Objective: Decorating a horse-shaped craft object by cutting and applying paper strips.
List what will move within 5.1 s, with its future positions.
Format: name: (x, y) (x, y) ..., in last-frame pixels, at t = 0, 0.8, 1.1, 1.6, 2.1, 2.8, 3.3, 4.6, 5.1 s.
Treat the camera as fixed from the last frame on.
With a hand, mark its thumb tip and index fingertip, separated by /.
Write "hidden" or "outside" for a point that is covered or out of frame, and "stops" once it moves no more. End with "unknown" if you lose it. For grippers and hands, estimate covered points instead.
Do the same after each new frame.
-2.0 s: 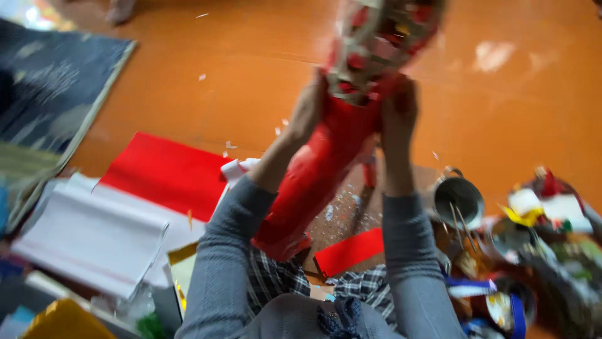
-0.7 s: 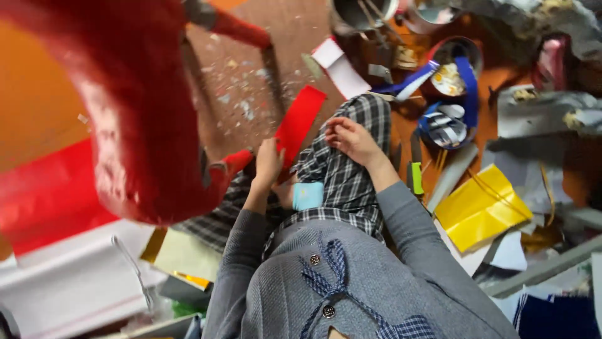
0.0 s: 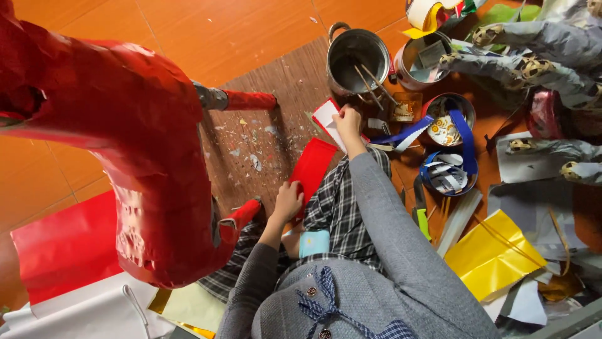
thin wooden glue stick: (368, 87) (368, 87) (368, 87) (342, 89) (340, 86) (272, 173) (292, 214) (341, 100) (361, 94)
red paper strip with white back: (326, 115) (302, 166) (294, 165) (273, 167) (275, 171) (281, 174) (276, 173) (279, 184) (270, 195)
left hand: (302, 193)/(297, 182) (289, 181)/(294, 163) (282, 188)/(282, 181) (276, 187)/(269, 174) (276, 185)/(275, 179) (283, 186)/(285, 184) (279, 188)/(281, 187) (281, 193)/(283, 190) (269, 182)/(269, 183)
right hand: (334, 116)/(340, 116) (296, 176)/(299, 178) (340, 108)/(337, 111) (342, 118)/(347, 103) (344, 114)/(338, 108) (298, 188)/(281, 179) (317, 227)/(308, 220) (352, 121)/(345, 111) (279, 209)/(275, 212)

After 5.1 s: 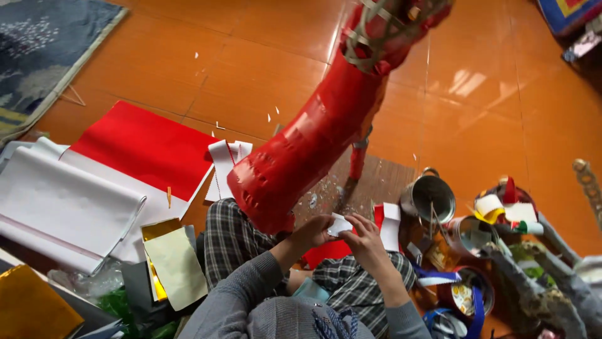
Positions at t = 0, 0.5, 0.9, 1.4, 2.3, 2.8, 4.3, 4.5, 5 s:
red paper strip with white back: (339, 225) (346, 214) (349, 177) (373, 65) (374, 67) (373, 66) (368, 59) stops
left hand: (340, 218)/(337, 219) (344, 216)/(345, 207) (320, 175)/(330, 163) (335, 23)/(339, 26) (353, 23)/(354, 27) (355, 22)/(355, 26) (332, 27)/(345, 20) (343, 19)/(372, 35) (344, 11)/(376, 30)
right hand: (344, 237)/(341, 236) (354, 220)/(355, 220) (363, 194)/(367, 184) (413, 69)/(412, 63) (412, 65)/(410, 65) (412, 61)/(410, 60) (410, 71)/(415, 67) (408, 59)/(408, 62) (410, 71)/(410, 58)

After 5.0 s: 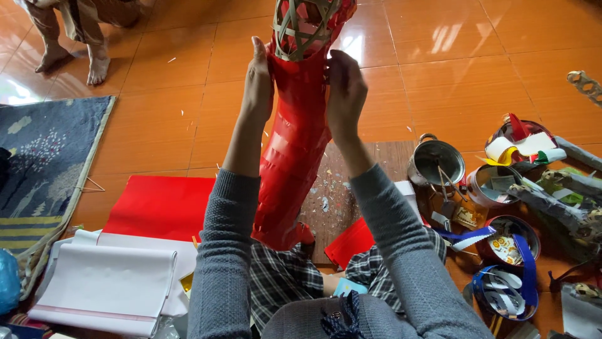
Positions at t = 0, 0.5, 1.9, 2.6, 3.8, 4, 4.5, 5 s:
thin wooden glue stick: (442, 185) (442, 185) (442, 185) (442, 185) (414, 175) (409, 192) (349, 211) (358, 248)
red paper strip with white back: hidden hidden (395, 199) (363, 219) (338, 207) (341, 217) (348, 228) (351, 230)
left hand: (255, 39)/(294, 41) (259, 45)/(298, 48) (335, 251)/(339, 248) (339, 223)/(343, 222) (330, 214)/(334, 207) (335, 221)/(336, 218) (349, 236)/(344, 236) (348, 236)/(347, 238)
right hand: (334, 65)/(330, 54) (334, 75)/(333, 49) (401, 191)/(402, 190) (384, 205)/(384, 208) (415, 186)/(415, 188) (409, 200)/(408, 195) (373, 231)/(362, 221) (380, 265)/(373, 256)

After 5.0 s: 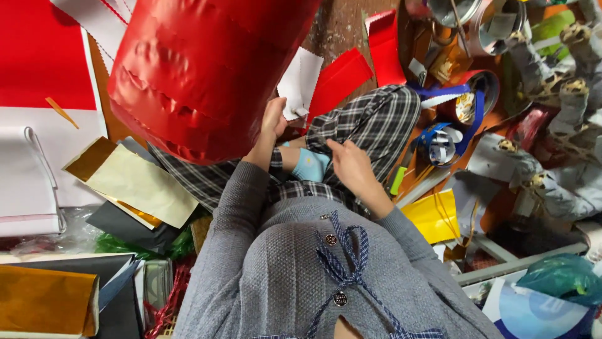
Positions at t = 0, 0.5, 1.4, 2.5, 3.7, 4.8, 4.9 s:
thin wooden glue stick: (312, 132) (321, 141) (374, 43) hidden (450, 18) stops
red paper strip with white back: (293, 85) (290, 87) (285, 82) (439, 167) hidden hidden hidden
red paper strip with white back: (309, 79) (308, 80) (299, 76) (299, 98) (298, 92) stops
left hand: (290, 94)/(287, 94) (284, 97)/(280, 98) (287, 98)/(285, 99) (332, 174)/(333, 166) unknown
right hand: (337, 153)/(329, 140) (341, 163)/(335, 150) (378, 83)/(378, 60) (532, 135)/(534, 131) unknown

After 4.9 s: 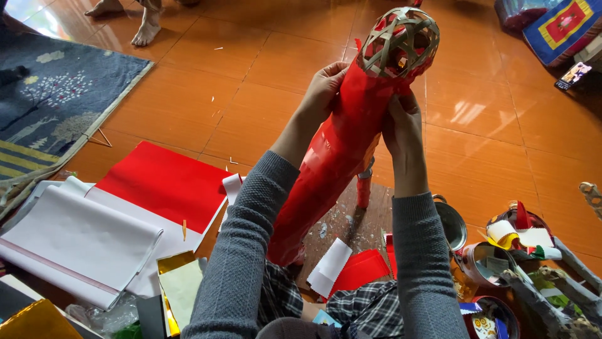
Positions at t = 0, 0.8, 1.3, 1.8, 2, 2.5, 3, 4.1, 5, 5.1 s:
thin wooden glue stick: (439, 243) (439, 243) (439, 243) (439, 243) (439, 243) (439, 243) (439, 243) (444, 241) (367, 274) (351, 262)
red paper strip with white back: (373, 87) (369, 81) (385, 70) stops
left hand: (356, 65)/(355, 69) (333, 56)/(344, 61) (339, 50)/(367, 71) (308, 85)/(325, 86) (333, 209)/(340, 205) (313, 275)/(315, 273) (321, 262)/(321, 270) (338, 241)/(339, 252) (326, 268)/(327, 267) (326, 268)/(327, 267)
right hand: (390, 90)/(391, 80) (406, 100)/(412, 101) (409, 80)/(412, 78) (415, 146)/(419, 138) (384, 201)/(386, 197) (351, 262)/(354, 255) (330, 267)/(332, 266) (443, 254)/(446, 258) (371, 279)/(369, 270) (358, 287)/(357, 272)

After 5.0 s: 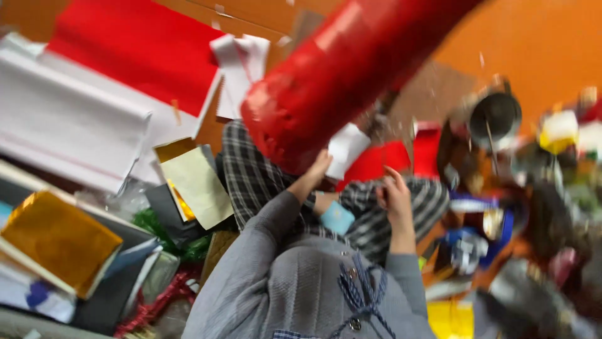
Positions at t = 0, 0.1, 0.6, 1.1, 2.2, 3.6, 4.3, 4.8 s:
thin wooden glue stick: (384, 169) (368, 155) (362, 136) (357, 186) (370, 144) (518, 163) hidden hidden
red paper strip with white back: (343, 151) (342, 148) (340, 145) (339, 142) (342, 149) (394, 161) (392, 154) (427, 126)
red paper strip with white back: (357, 148) (358, 147) (358, 143) (358, 144) (362, 145) (353, 171) stops
left hand: (336, 153)/(337, 150) (336, 152)/(337, 150) (335, 153)/(334, 152) (333, 151)/(336, 148) (335, 155)/(335, 152) (388, 172)/(387, 143) (365, 169)/(363, 164) (361, 148)/(367, 137)
right hand: (388, 175)/(387, 165) (371, 183)/(373, 166) (367, 171)/(365, 152) (367, 215)/(361, 198) (367, 178)/(373, 160) (410, 161)/(407, 153) (407, 158)/(410, 146) (463, 131)/(467, 118)

